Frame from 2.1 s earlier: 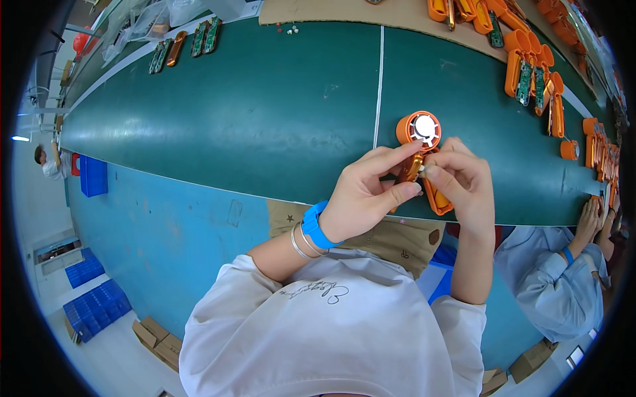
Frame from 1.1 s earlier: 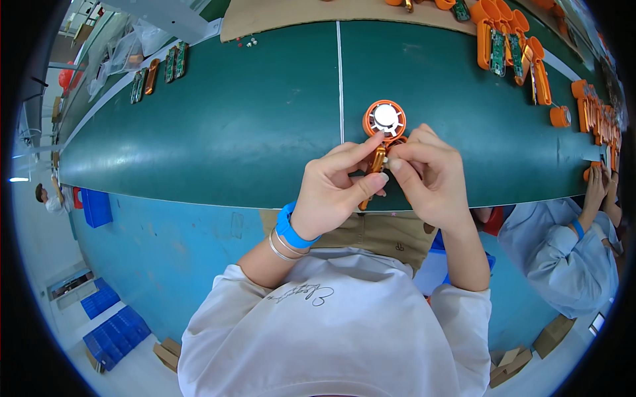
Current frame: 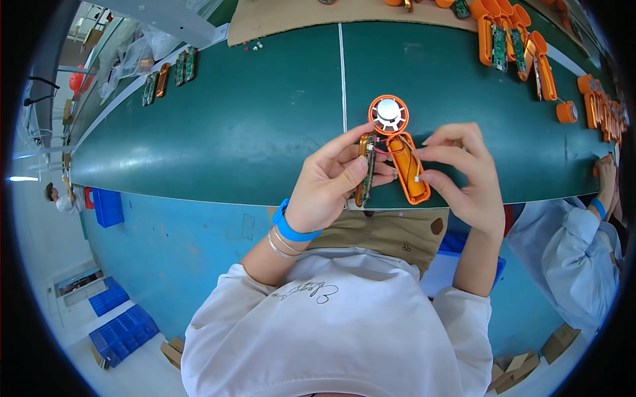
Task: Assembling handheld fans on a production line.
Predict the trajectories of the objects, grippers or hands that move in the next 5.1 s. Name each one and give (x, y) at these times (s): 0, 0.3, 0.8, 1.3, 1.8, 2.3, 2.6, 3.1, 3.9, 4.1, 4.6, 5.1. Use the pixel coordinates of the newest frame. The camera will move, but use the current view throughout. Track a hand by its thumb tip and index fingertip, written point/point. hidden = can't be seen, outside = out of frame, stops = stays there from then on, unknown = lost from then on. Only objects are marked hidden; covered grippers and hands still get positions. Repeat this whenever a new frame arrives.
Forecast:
gold handle cover with circuit board: (365, 171) (365, 171) (366, 170) (371, 170) (373, 171) (372, 172) (373, 171) (374, 171) (378, 173) (375, 179) (410, 169) (434, 163)
left hand: (364, 159)/(372, 123) (364, 160)/(372, 124) (369, 169)/(374, 129) (377, 175)/(378, 130) (380, 178)/(378, 129) (382, 175)/(379, 129) (380, 173)/(377, 126) (381, 175)/(378, 128) (384, 175)/(382, 128) (378, 172)/(380, 135) (379, 161)/(383, 131) (388, 168)/(392, 133)
right hand: (430, 174)/(422, 156) (418, 166)/(419, 156) (402, 154)/(402, 147) (393, 158)/(392, 150) (392, 156)/(390, 153) (399, 158)/(398, 151) (399, 171)/(405, 160) (389, 166)/(393, 158) (398, 164)/(400, 159) (389, 205)/(415, 171) (414, 190)/(435, 162) (452, 184)/(447, 163)

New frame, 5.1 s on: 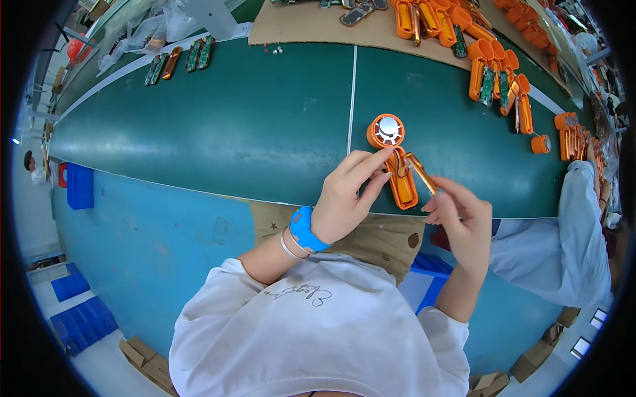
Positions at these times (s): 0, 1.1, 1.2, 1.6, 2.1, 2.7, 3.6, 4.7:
orange handheld fan with silver hub: (395, 159) (393, 150) (393, 147) (393, 147) (391, 149) (384, 156) (362, 187) (440, 193)
gold handle cover with circuit board: (423, 176) (407, 172) (409, 169) (407, 165) (402, 167) (394, 175) (379, 217) (416, 210)
left hand: (383, 177)/(391, 147) (377, 183)/(394, 159) (377, 183)/(395, 157) (376, 188)/(397, 165) (381, 137)/(377, 100) (388, 152)/(372, 111) (356, 213)/(343, 117) (401, 231)/(406, 186)
right hand: (437, 194)/(434, 177) (406, 200)/(419, 175) (407, 196)/(421, 172) (403, 190)/(417, 166) (403, 194)/(412, 171) (395, 202)/(403, 176) (375, 237)/(407, 197) (445, 210)/(432, 170)

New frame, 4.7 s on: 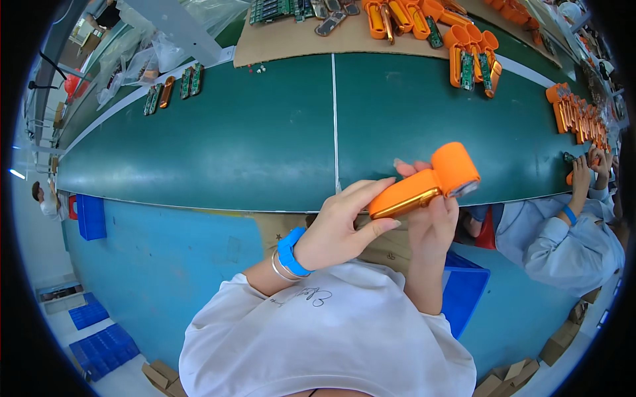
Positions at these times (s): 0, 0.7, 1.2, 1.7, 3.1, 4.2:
orange handheld fan with silver hub: (427, 183) (423, 185) (383, 216) (382, 215) (380, 216) (376, 194)
gold handle cover with circuit board: (406, 203) (407, 208) (376, 242) (381, 242) (373, 243) (379, 216)
left hand: (394, 226)/(394, 181) (394, 231)/(389, 186) (369, 174)/(394, 157) (373, 179)/(393, 158) (385, 202)/(387, 162) (369, 164)/(373, 141)
right hand: (435, 199)/(419, 162) (431, 199)/(420, 172) (400, 214)/(422, 197) (395, 205)/(409, 181) (391, 214)/(403, 185) (384, 195)/(407, 153)

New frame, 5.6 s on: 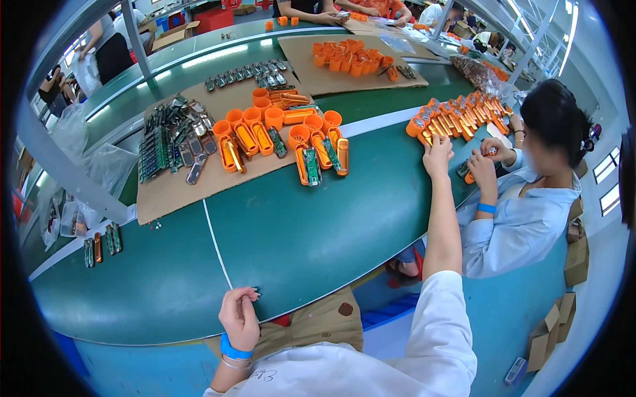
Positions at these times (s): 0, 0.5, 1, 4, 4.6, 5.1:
right hand: (426, 145)/(433, 135) (437, 215)/(419, 217) outside/(499, 393) unknown

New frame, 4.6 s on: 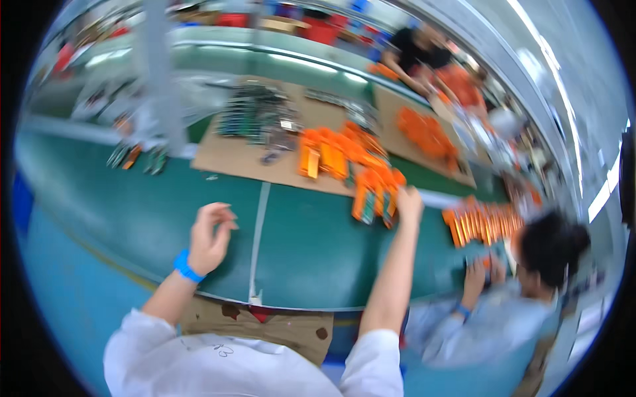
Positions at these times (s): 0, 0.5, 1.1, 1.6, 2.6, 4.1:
orange fan housing with gold cover: (396, 197) (389, 187) (389, 215) (398, 219) stops
left hand: (225, 225)/(226, 207) (210, 217)/(214, 202) (206, 211)/(211, 198) (239, 252)/(248, 245) (209, 216)/(217, 219) (178, 176)/(175, 168)
right hand: (398, 187)/(402, 192) (386, 181)/(389, 182) (397, 206)/(400, 205) (435, 200)/(433, 206) outside outside

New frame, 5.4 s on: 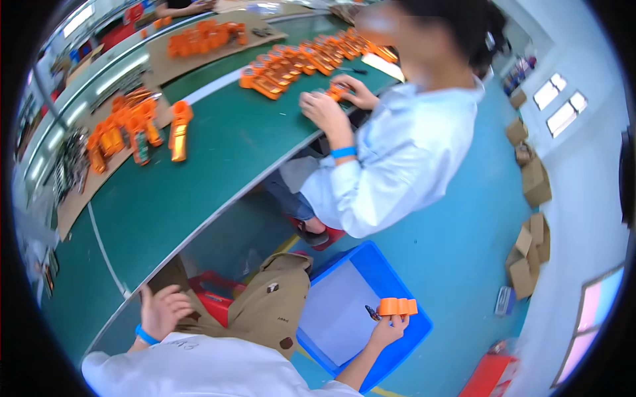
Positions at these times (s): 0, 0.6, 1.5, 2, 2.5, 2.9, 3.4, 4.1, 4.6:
bunch of three orange fan housings: (395, 308) (222, 192) (141, 179) (135, 184) stops
orange handheld fan with silver hub: (336, 94) (336, 94) (336, 94) (260, 165) (172, 232) (132, 247) (120, 251) stops
gold handle cover with circuit board: hidden (208, 200) (208, 200) (208, 200) (164, 254) (136, 272) (144, 274) stops
left hand: (142, 283)/(173, 288) (123, 300)/(134, 291) (107, 286)/(111, 274) (144, 278)/(149, 267) (142, 271)/(140, 247) (118, 272)/(115, 250) stops
right hand: (388, 313)/(394, 308) (225, 193)/(229, 182) (132, 181)/(137, 179) (228, 186)/(232, 168) (147, 260)/(152, 240) (131, 268)/(134, 246) (143, 268)/(130, 243) (136, 240)/(136, 234) (121, 244)/(119, 243)

